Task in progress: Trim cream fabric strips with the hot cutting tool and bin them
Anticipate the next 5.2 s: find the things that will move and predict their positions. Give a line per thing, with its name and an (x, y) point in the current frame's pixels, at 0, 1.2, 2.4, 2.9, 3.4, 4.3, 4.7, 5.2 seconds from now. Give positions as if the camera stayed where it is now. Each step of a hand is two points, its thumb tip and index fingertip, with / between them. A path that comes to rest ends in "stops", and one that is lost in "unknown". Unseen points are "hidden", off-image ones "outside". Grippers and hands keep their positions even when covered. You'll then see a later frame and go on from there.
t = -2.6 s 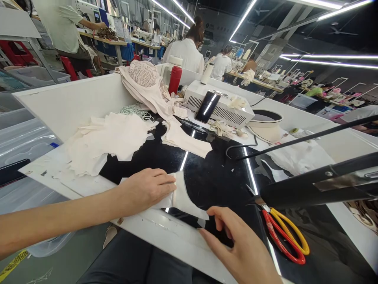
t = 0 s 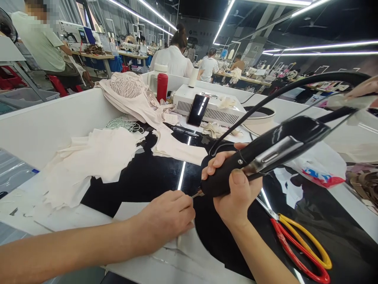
black hot cutting tool: (266, 156) (263, 154) (262, 156) (256, 157) (304, 185) (314, 199) stops
cream fabric piece: (180, 245) (179, 251) (180, 253) (180, 254) (170, 213) (149, 199) stops
left hand: (194, 217)/(185, 220) (186, 215)/(188, 216) (184, 215)/(186, 219) (185, 216)/(186, 217) (166, 193)/(175, 195) (192, 240)/(194, 224) (190, 240)/(194, 223) (189, 239)/(196, 223)
right hand: (230, 167)/(235, 149) (229, 166)/(236, 148) (224, 164)/(235, 149) (216, 165)/(228, 150) (263, 190)/(268, 164) (271, 216)/(273, 180) (267, 211)/(271, 180) (267, 211)/(273, 179)

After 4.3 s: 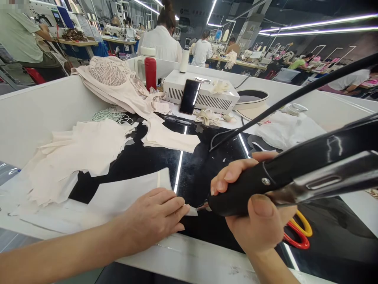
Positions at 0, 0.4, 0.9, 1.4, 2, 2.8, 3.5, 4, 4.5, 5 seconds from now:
black hot cutting tool: (295, 174) (297, 174) (297, 174) (301, 180) (299, 185) (285, 194) (259, 166) (278, 173) (267, 180) (276, 188)
left hand: (186, 223)/(188, 209) (184, 223)/(187, 208) (183, 223)/(189, 208) (185, 224)/(190, 207) (179, 229)/(184, 219) (180, 222)/(185, 210) (182, 221)/(187, 211) (180, 220)/(186, 211) (181, 221)/(184, 207) (181, 222)/(183, 207)
right hand: (251, 193)/(258, 159) (248, 189)/(256, 159) (248, 189)/(257, 158) (256, 195)/(262, 163) (260, 199)/(264, 166) (260, 200)/(271, 168) (222, 170)/(240, 151) (238, 173)/(255, 155) (235, 190)/(247, 161) (252, 191)/(265, 164)

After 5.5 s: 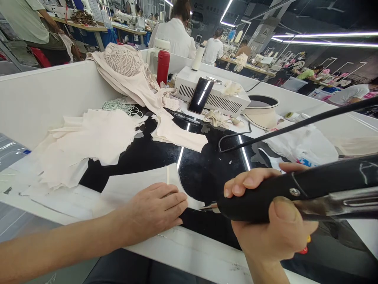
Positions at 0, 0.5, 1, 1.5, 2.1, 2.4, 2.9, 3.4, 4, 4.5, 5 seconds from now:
black hot cutting tool: (304, 194) (317, 160) (308, 165) (290, 158) (273, 155) (300, 161) (289, 158) (288, 159) (289, 154) (287, 158) (283, 165)
cream fabric piece: (151, 178) (168, 193) (164, 212) (162, 205) (162, 206) (162, 206) (161, 207) (158, 207) stops
left hand: (185, 218)/(187, 204) (156, 188)/(166, 189) (182, 192)/(186, 186) (182, 201)/(190, 189) (182, 201)/(190, 188) (181, 199)/(196, 186) (181, 199)/(190, 190) (177, 198)/(191, 186) stops
right hand: (272, 192)/(283, 168) (269, 162)/(281, 150) (261, 166)/(268, 151) (246, 160)/(255, 154) (232, 158)/(240, 152) (252, 162)/(263, 155) (246, 159)/(258, 156) (243, 160)/(254, 154) (246, 157)/(254, 149) (236, 161)/(251, 153) (237, 171)/(247, 152)

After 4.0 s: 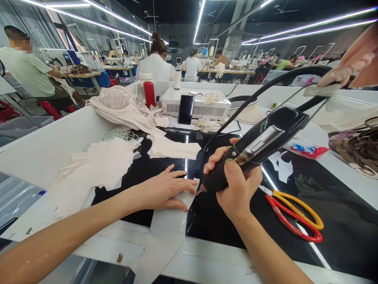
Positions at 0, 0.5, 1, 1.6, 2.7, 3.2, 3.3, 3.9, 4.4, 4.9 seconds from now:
black hot cutting tool: (255, 148) (253, 152) (249, 158) (271, 147) (265, 183) (254, 174) (257, 184) (240, 158) (217, 143) (223, 147)
cream fabric piece: (169, 224) (168, 224) (168, 225) (170, 236) (168, 215) (169, 216) (168, 216) (170, 219) stops
left hand: (186, 213)/(193, 198) (187, 213)/(194, 198) (186, 212)/(195, 196) (174, 213)/(181, 213) (177, 191)/(185, 193) (177, 191)/(182, 195) (178, 192)/(180, 196) (178, 194)/(180, 198) (174, 194)/(180, 198) (173, 195)/(179, 199)
right hand: (222, 158)/(232, 149) (216, 163)/(228, 153) (214, 171)/(223, 153) (228, 160)/(235, 145) (249, 188)/(254, 163) (236, 182)/(244, 159) (248, 192)/(253, 164) (225, 158)/(238, 143) (199, 150)/(209, 137) (202, 151)/(213, 138)

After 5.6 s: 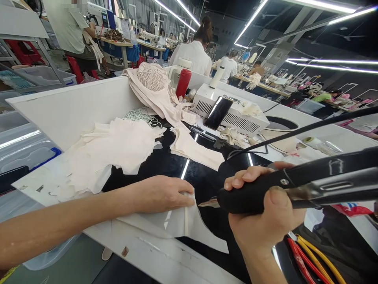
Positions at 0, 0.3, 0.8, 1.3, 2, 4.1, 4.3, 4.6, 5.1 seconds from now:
black hot cutting tool: (301, 184) (313, 194) (308, 189) (317, 200) (357, 262) (358, 207) stops
cream fabric piece: (176, 221) (183, 227) (183, 227) (184, 228) (167, 204) (162, 220) (198, 195) (201, 151) (190, 150)
left hand: (184, 199)/(191, 204) (191, 209)/(194, 214) (185, 211)/(192, 218) (184, 213)/(190, 219) (194, 233)/(203, 240) (199, 202)/(193, 202) (211, 165)/(208, 166) (197, 131)/(193, 129) (180, 137)/(177, 132)
right hand: (265, 180)/(278, 166) (280, 189)/(291, 174) (263, 190)/(275, 173) (273, 203)/(285, 184) (345, 265)/(347, 231) unknown

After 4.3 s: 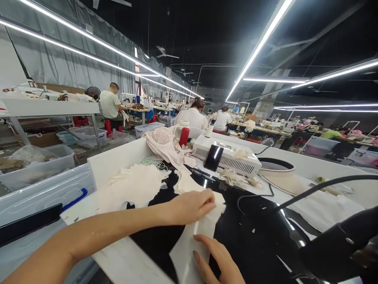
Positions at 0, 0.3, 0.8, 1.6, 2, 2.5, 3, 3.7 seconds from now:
cream fabric piece: (198, 233) (201, 192) (195, 191) (199, 192) stops
cream fabric piece: hidden hidden hidden (142, 190) (141, 189) (143, 186) (178, 231) (177, 231)
left hand: (212, 206)/(210, 206) (198, 174)/(195, 172) (185, 178)/(183, 174) (154, 175)/(151, 172) (153, 173)/(150, 170) (160, 168)/(156, 171) (191, 211)/(183, 210) (194, 204)/(179, 213)
right hand: (196, 255)/(193, 238) (217, 196)/(212, 197) (210, 195)/(206, 191) (193, 214)/(188, 211) (188, 221)/(182, 219) (186, 220)/(183, 215) (182, 223)/(178, 229) (173, 246)/(186, 262)

